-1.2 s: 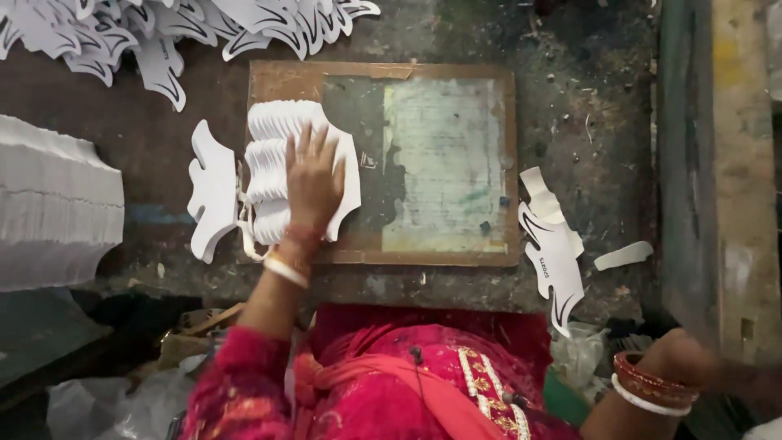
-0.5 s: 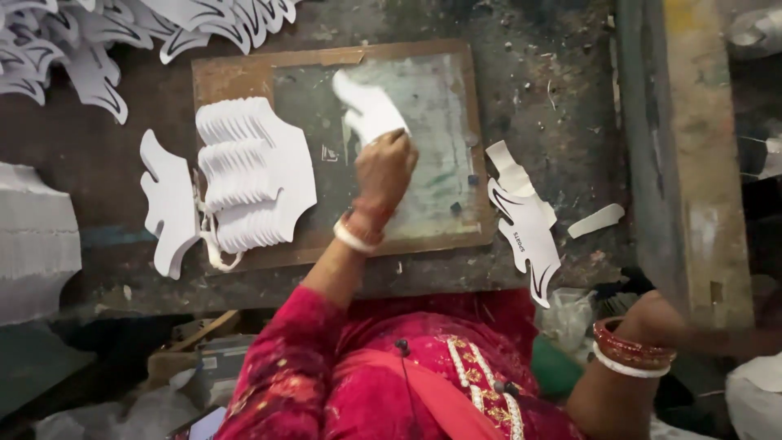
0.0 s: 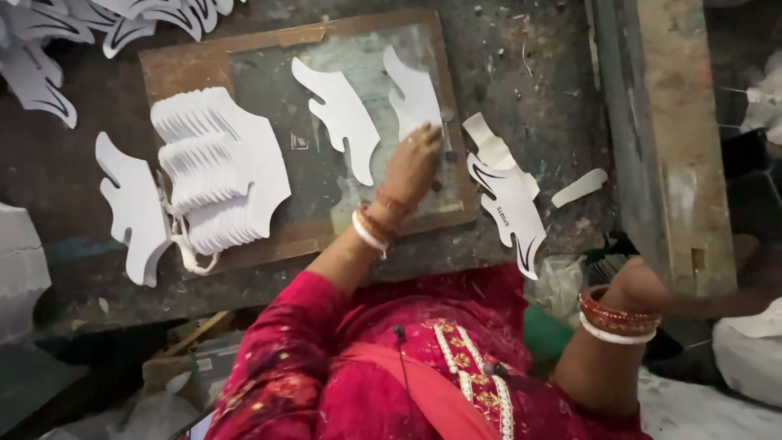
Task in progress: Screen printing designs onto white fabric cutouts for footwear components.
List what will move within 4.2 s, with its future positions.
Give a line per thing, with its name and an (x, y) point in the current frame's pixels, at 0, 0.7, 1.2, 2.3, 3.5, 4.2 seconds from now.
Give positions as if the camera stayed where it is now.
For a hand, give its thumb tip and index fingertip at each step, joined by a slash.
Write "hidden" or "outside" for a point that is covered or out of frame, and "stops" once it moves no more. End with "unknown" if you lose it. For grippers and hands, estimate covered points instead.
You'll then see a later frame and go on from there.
wooden screen printing frame: (660, 147) (578, 133) (485, 121) (511, 103) (656, 124) (584, 124)
small squeegee: hidden hidden (458, 206) (521, 239) hidden hidden
white fabric cutout: (417, 101) (429, 139) (429, 139) (429, 139) hidden hidden
white fabric cutout: (345, 116) (345, 116) (345, 116) (345, 116) (422, 93) (432, 131)
left hand: (435, 159)/(442, 142) (460, 239)/(469, 231) (395, 261)/(381, 262) (441, 284)/(443, 244) (437, 143)/(441, 125) (449, 203)/(455, 188)
right hand: (715, 247)/(757, 258) (630, 231)/(651, 223) (464, 207)/(464, 197) (492, 243)/(485, 221) (719, 228)/(757, 226) (642, 218)/(663, 210)

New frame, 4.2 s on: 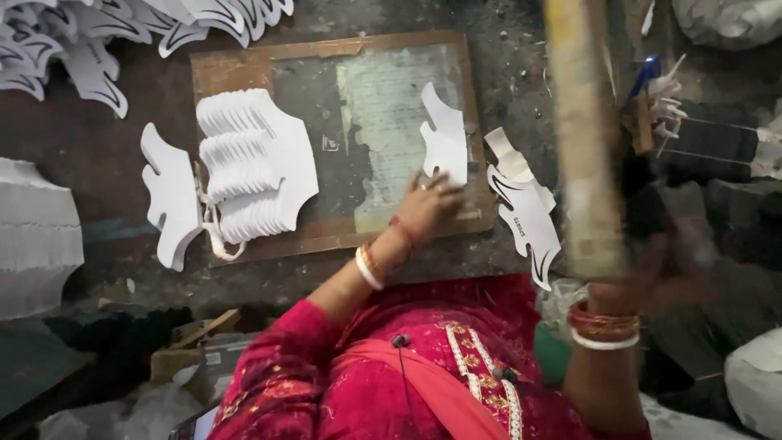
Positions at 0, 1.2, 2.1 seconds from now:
wooden screen printing frame: (599, 141) (533, 118) (613, 141)
white fabric cutout: (446, 141) (431, 149) hidden
left hand: (459, 213)/(466, 198) (457, 294)/(464, 251) (452, 188)/(460, 178)
right hand: (654, 237)/(676, 231) (536, 245)/(540, 233) (676, 240)/(688, 237)

